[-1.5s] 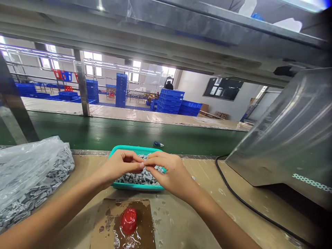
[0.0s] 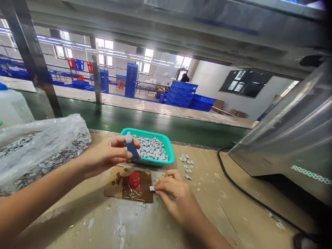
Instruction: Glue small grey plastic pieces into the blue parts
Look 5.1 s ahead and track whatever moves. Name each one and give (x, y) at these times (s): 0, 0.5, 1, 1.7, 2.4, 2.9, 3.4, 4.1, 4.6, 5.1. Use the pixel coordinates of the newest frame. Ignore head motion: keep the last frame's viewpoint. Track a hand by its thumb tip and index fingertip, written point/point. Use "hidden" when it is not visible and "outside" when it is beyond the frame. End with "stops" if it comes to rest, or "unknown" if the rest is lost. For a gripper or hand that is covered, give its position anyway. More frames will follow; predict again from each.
blue part with grey tip: (132, 147) (136, 150) (134, 159) (130, 161) (126, 141) (116, 120) (118, 120) (112, 117) stops
blue part with grey tip: hidden hidden hidden (185, 126) (185, 126) (185, 126) (185, 126) (185, 126) (185, 126) (175, 132)
small grey plastic piece: (153, 188) (151, 190) (150, 174) (150, 159) (136, 145) hidden hidden hidden hidden hidden
small grey plastic piece: hidden hidden hidden hidden hidden hidden hidden (150, 138) (152, 145) (163, 181)
left hand: (134, 150)/(139, 142) (140, 159)/(143, 149) (137, 167)/(138, 158) (135, 172)/(138, 156) (137, 148)/(135, 141) (115, 119)/(124, 118) (123, 124)/(121, 119) (154, 141)/(158, 138) (151, 144)/(150, 145) (182, 129)/(180, 130)
right hand: (159, 187)/(153, 193) (157, 188)/(152, 194) (158, 175)/(152, 180) (154, 161)/(150, 161) (144, 164)/(133, 147) (157, 147)/(151, 144) (153, 153)/(148, 152) (151, 138)/(154, 141) (156, 143)/(149, 147) (168, 181)/(164, 181)

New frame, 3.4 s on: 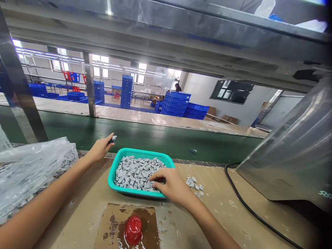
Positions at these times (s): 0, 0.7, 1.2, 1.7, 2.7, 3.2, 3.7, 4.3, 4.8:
blue part with grey tip: (113, 139) (102, 147) (102, 147) (102, 147) hidden hidden hidden hidden hidden
blue part with grey tip: (193, 151) (193, 151) (193, 151) (178, 151) (123, 163) (129, 178) (140, 199) (130, 167) (116, 154)
small grey plastic piece: hidden (151, 168) (154, 178) (173, 234) (158, 236) (155, 218) (156, 197) (136, 172) hidden
left hand: (118, 143)/(116, 136) (157, 174)/(161, 168) (154, 177)/(151, 176) (185, 146)/(183, 147) (133, 167)/(129, 156) (142, 185)/(136, 173) (149, 210)/(142, 195) (138, 167)/(142, 164) (120, 146)/(123, 134)
right hand: (155, 181)/(148, 180) (152, 168)/(156, 172) (159, 175)/(151, 181) (179, 235)/(174, 237) (166, 231)/(161, 242) (160, 220)/(156, 232) (162, 197)/(157, 195) (149, 197)/(137, 175) (156, 172)/(151, 172)

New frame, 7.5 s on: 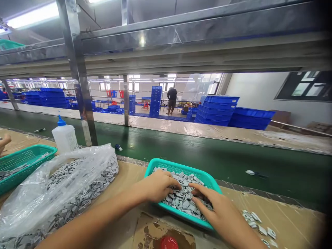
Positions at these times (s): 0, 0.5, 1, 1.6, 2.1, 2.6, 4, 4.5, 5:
blue part with grey tip: (254, 174) (254, 174) (254, 174) (254, 174) (254, 174) (254, 174) (254, 174) (254, 174) (152, 145)
small grey plastic piece: hidden hidden hidden hidden hidden (196, 191) (194, 193) (197, 225) outside
left hand: (174, 190)/(181, 190) (171, 187)/(174, 190) (172, 181)/(178, 181) (175, 195)/(186, 189) (177, 191)/(185, 180) (189, 189)/(196, 191) (195, 195)/(195, 194) (164, 152)/(167, 142) (154, 143)/(157, 140)
right hand: (195, 194)/(187, 185) (197, 200)/(189, 183) (195, 200)/(189, 196) (203, 210)/(183, 185) (200, 203)/(189, 186) (192, 193)/(197, 180) (206, 199)/(194, 196) (224, 213)/(217, 213) outside

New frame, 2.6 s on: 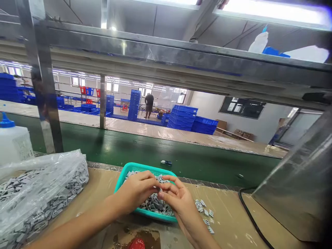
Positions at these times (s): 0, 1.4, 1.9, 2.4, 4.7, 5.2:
blue part with grey tip: (166, 163) (166, 163) (166, 163) (127, 147) (119, 191) (115, 195)
small grey plastic piece: (160, 189) (158, 191) (159, 219) outside hidden hidden
left hand: (155, 188)/(161, 189) (159, 193)/(159, 192) (137, 154)/(141, 145) (128, 147)/(131, 144) (131, 197)/(134, 174) (130, 202)/(134, 187)
right hand: (157, 191)/(162, 179) (167, 195)/(158, 195) (179, 204)/(174, 205) outside unknown

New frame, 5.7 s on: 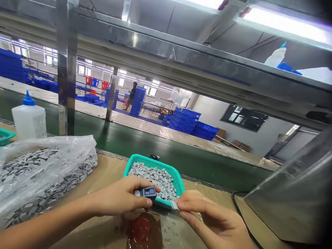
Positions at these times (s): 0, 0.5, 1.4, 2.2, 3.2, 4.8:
blue part with grey tip: (147, 193) (146, 201) (128, 143) (111, 145) (111, 145) hidden
blue part with grey tip: (155, 157) (155, 157) (155, 157) hidden (145, 198) (150, 202)
small grey plastic piece: hidden hidden hidden (174, 194) (161, 220) outside
left hand: (153, 203)/(160, 199) (150, 210)/(151, 224) (130, 144)/(132, 146) (133, 148)/(131, 147) (163, 222)/(141, 204) (160, 203)/(158, 195)

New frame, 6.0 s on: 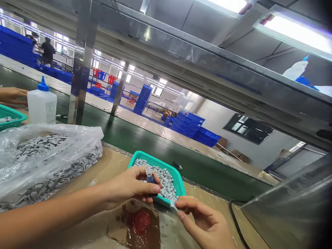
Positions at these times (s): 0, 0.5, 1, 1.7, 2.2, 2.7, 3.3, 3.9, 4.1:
blue part with grey tip: (150, 177) (163, 193) (164, 188) (165, 171) (139, 141) (133, 145) (126, 149) stops
blue part with grey tip: (177, 165) (177, 165) (177, 165) (177, 165) (177, 165) (177, 165) (154, 152) (165, 171) (156, 169)
small grey plastic piece: (174, 203) (170, 194) (166, 192) hidden hidden hidden hidden hidden hidden
small grey plastic piece: hidden hidden hidden hidden hidden (185, 197) (191, 206) (188, 203) (162, 241)
left hand: (163, 190)/(159, 183) (163, 202)/(155, 193) (167, 199)/(161, 192) (155, 164)/(159, 161) (134, 138)/(137, 133) (130, 138)/(136, 131) (141, 149)/(140, 148) (144, 154)/(145, 154) (146, 159)/(149, 157)
right hand: (177, 207)/(176, 204) (175, 199)/(172, 195) (172, 201)/(167, 197) (173, 192)/(174, 169) (163, 190)/(157, 190) (187, 194)/(182, 194) (193, 207)/(191, 206) (188, 208)/(187, 208) (168, 237)/(166, 237)

